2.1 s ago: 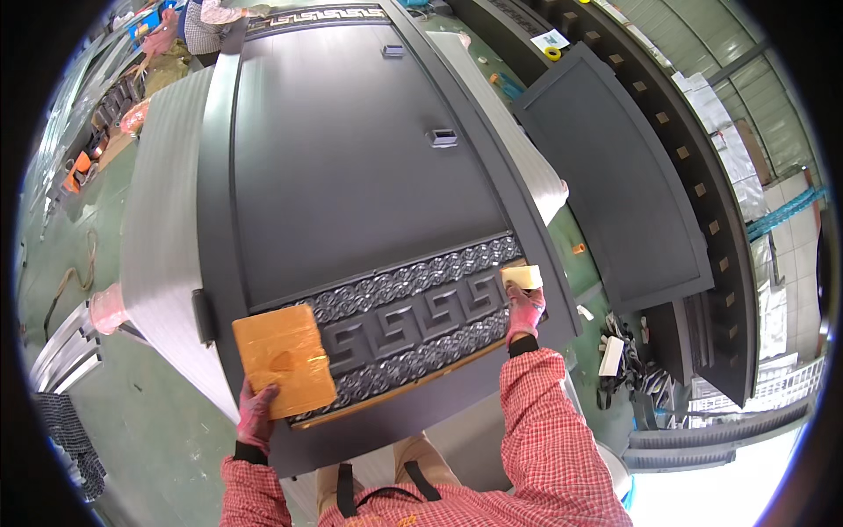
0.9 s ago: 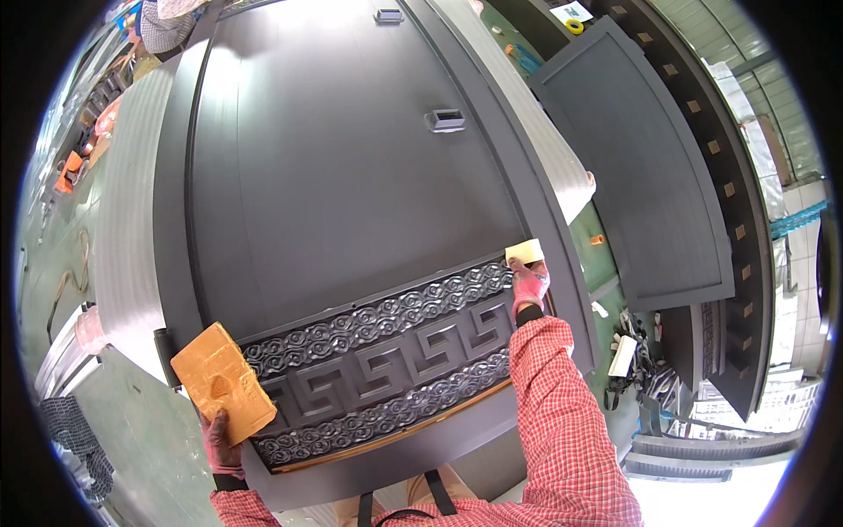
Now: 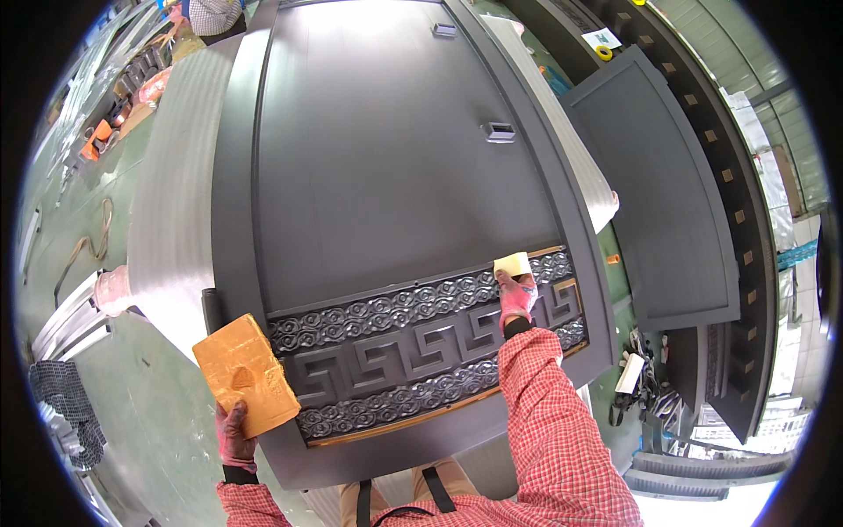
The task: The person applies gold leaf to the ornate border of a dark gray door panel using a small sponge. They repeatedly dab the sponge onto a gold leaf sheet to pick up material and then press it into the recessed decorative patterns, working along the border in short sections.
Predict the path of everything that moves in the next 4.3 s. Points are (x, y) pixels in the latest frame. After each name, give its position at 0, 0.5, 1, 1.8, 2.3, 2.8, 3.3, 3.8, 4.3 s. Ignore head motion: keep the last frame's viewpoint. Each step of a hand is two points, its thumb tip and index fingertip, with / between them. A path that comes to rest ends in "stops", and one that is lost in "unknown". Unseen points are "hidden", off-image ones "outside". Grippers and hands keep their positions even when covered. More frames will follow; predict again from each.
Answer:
gold-coated rectangular board: (245, 374) (229, 395) (218, 414) (182, 469) (162, 441) (115, 413) (136, 426) (187, 401) (207, 314)
small yellow sponge: (511, 265) (480, 269) (439, 274) (464, 373) (505, 460) (276, 487) (188, 492) (203, 441) (254, 373)
left hand: (240, 405)/(230, 380) (225, 425)/(215, 401) (216, 444)/(205, 420) (187, 496)/(177, 475) (163, 468)/(155, 445) (108, 432)/(108, 407) (123, 439)/(131, 408) (162, 413)/(176, 378) (175, 323)/(197, 294)
right hand: (497, 272)/(507, 261) (465, 276)/(475, 266) (424, 284)/(435, 273) (451, 380)/(458, 369) (489, 462)/(500, 451) (259, 489)/(277, 480) (179, 492)/(187, 484) (200, 446)/(204, 432) (250, 377)/(263, 364)

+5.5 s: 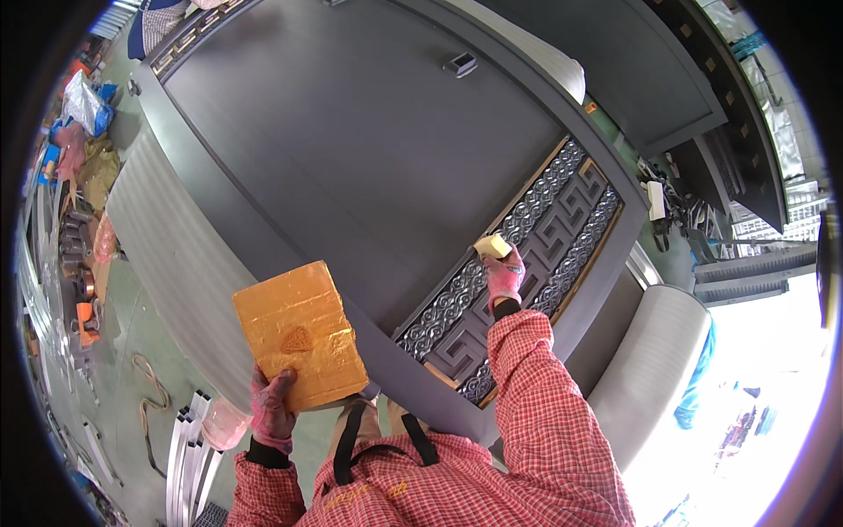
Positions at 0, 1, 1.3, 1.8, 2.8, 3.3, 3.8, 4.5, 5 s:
gold-coated rectangular board: (300, 336) (296, 344) (293, 347) (292, 350) (290, 357) (289, 358) (290, 356) (296, 352) (308, 352)
small yellow sponge: (493, 246) (471, 272) (461, 283) (445, 301) (417, 332) (413, 334) (413, 334) (425, 321) (418, 323)
left hand: (288, 373)/(278, 345) (284, 381)/(275, 352) (282, 385)/(273, 356) (281, 387)/(272, 359) (277, 392)/(272, 364) (278, 392)/(269, 363) (278, 390)/(269, 363) (285, 387)/(276, 361) (298, 389)/(286, 362)
right hand: (484, 255)/(493, 242) (461, 280)/(470, 267) (451, 293)/(461, 278) (435, 311)/(445, 297) (419, 342)/(420, 325) (416, 336)/(409, 321) (421, 327)/(412, 317) (431, 324)/(427, 309) (429, 321)/(424, 308)

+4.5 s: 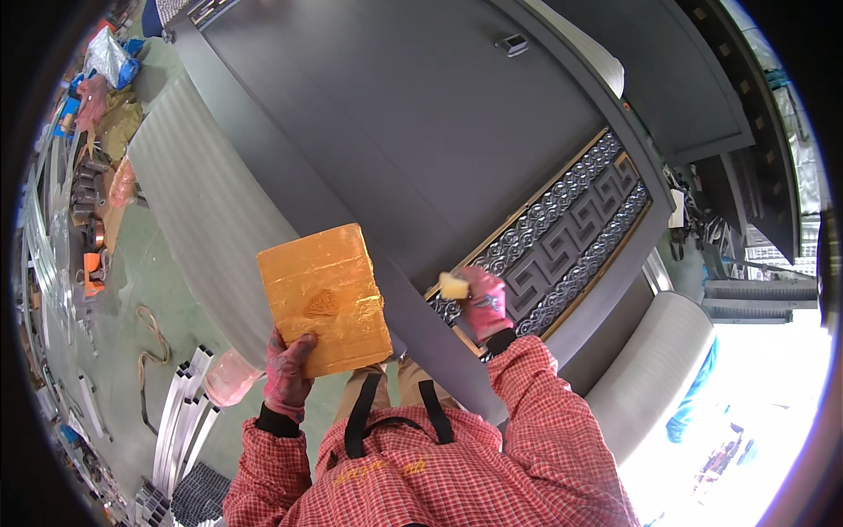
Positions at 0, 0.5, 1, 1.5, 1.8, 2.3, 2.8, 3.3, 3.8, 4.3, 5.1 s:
gold-coated rectangular board: (324, 300) (336, 301) (379, 292) (395, 280) (363, 264) (362, 259) stops
small yellow sponge: (453, 286) (446, 287) (477, 280) (429, 305) (528, 241) (530, 228) (518, 236) (512, 241) (505, 246) (496, 261) (503, 243)
left hand: (308, 336)/(300, 309) (322, 340)/(310, 311) (362, 324)/(356, 294) (370, 310)/(364, 277) (345, 294)/(340, 267) unknown
right hand: (459, 289)/(457, 274) (457, 286)/(454, 273) (465, 293)/(480, 268) (445, 311)/(442, 283) (515, 251)/(528, 236) (520, 235)/(532, 228) (507, 243)/(523, 238) (502, 246)/(519, 240) (495, 252)/(516, 247) (484, 266)/(506, 258) (490, 254)/(506, 251)

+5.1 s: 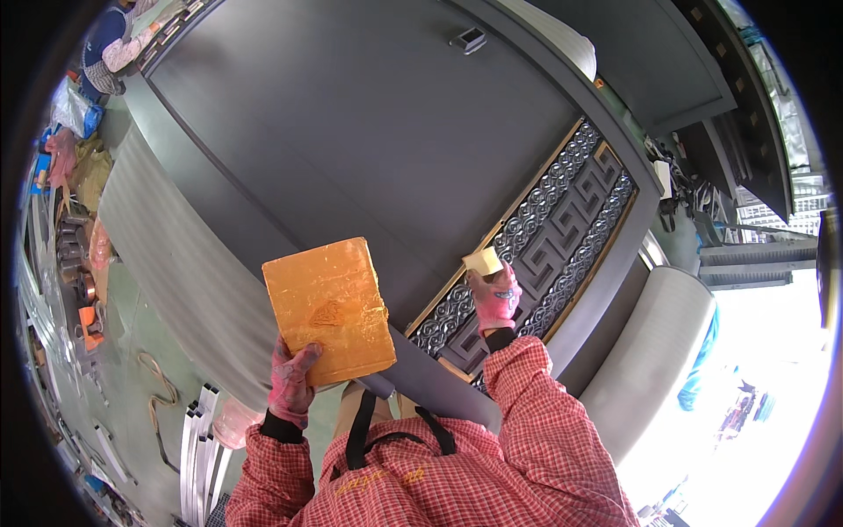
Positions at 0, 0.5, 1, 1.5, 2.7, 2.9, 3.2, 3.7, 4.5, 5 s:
gold-coated rectangular board: (329, 311) (327, 310) (326, 314) (324, 318) (318, 328) (318, 330) (316, 330) (321, 328) (336, 332) (369, 336)
small yellow sponge: (482, 261) (472, 274) (459, 291) (437, 322) (427, 333) (427, 332) (429, 324) (438, 311) (466, 281) (404, 335)
left hand: (315, 347)/(305, 319) (313, 346)/(305, 317) (313, 350)/(303, 322) (312, 355)/(300, 325) (308, 366)/(297, 334) (308, 366)/(296, 335) (308, 366)/(296, 337) (310, 364)/(300, 335) (326, 366)/(316, 339) (355, 369)/(344, 338)
right hand: (469, 275)/(486, 268) (458, 289)/(478, 278) (446, 304)/(465, 290) (430, 330)/(445, 315) (428, 336)/(424, 321) (429, 334)/(423, 318) (431, 325)/(424, 313) (436, 323)/(429, 310) (458, 292)/(465, 269) (409, 345)/(399, 322)

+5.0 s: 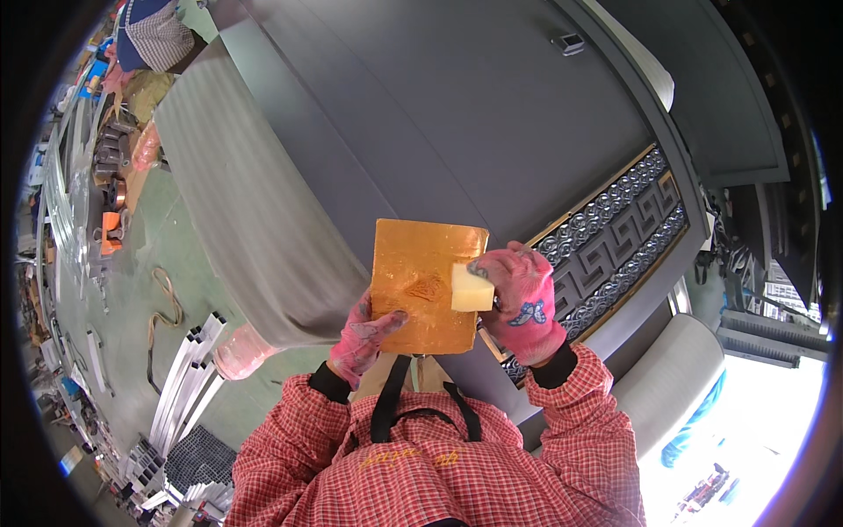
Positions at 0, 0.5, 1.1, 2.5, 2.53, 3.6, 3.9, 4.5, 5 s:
gold-coated rectangular board: (425, 286) (374, 282) (374, 285) (372, 284) (372, 284) (373, 285) (370, 282) (378, 274) (398, 270)
small yellow sponge: (472, 287) (489, 307) (474, 310) (490, 324) (492, 321) (494, 286) (498, 277) (532, 259) (503, 281)
left hand: (403, 315)/(397, 283) (358, 313)/(352, 285) (358, 319)/(350, 288) (356, 320)/(348, 290) (355, 320)/(348, 290) (356, 317)/(350, 287) (355, 316)/(349, 286) (361, 305)/(355, 276) (380, 300)/(374, 270)
right hand: (472, 299)/(471, 272) (493, 304)/(490, 292) (481, 304)/(471, 292) (497, 311)/(496, 301) (494, 315)/(492, 306) (494, 293)/(496, 276) (494, 287)/(498, 270) (524, 270)/(528, 252) (517, 281)/(517, 266)

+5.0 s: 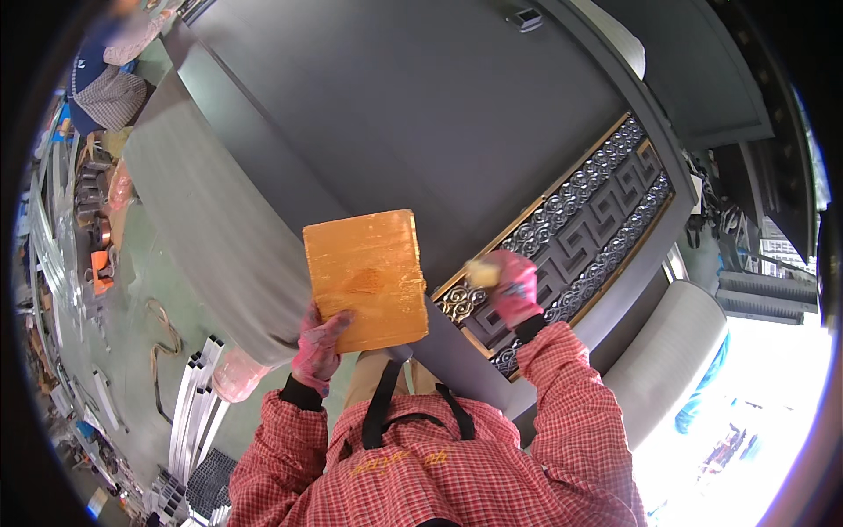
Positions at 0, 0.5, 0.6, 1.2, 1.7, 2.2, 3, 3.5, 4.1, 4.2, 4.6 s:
gold-coated rectangular board: (366, 281) (411, 276) (411, 276) (378, 266) (377, 259) (372, 259) (368, 261) (364, 261) (400, 250) (409, 245) (436, 236)
small yellow sponge: (481, 274) (447, 291) (459, 287) (554, 214) (553, 209) (544, 215) (464, 289) (456, 292) (477, 266) (459, 265) (474, 258)
left hand: (350, 314)/(343, 284) (386, 306)/(381, 272) (390, 306)/(383, 271) (362, 296)/(355, 268) (360, 287)/(354, 260) (355, 289)/(348, 262) (352, 291)/(344, 264) (348, 291)/(341, 265) (380, 277)/(375, 246) (386, 271)/(383, 240) (407, 254)/(408, 222)
right hand: (495, 273)/(493, 257) (456, 301)/(457, 275) (458, 301)/(459, 275) (539, 220)/(550, 216) (535, 218)/(549, 215) (524, 224)/(542, 221) (468, 287)/(491, 276) (453, 298)/(473, 284) (462, 278)/(478, 256) (449, 279)/(464, 252) (471, 268)/(484, 243)

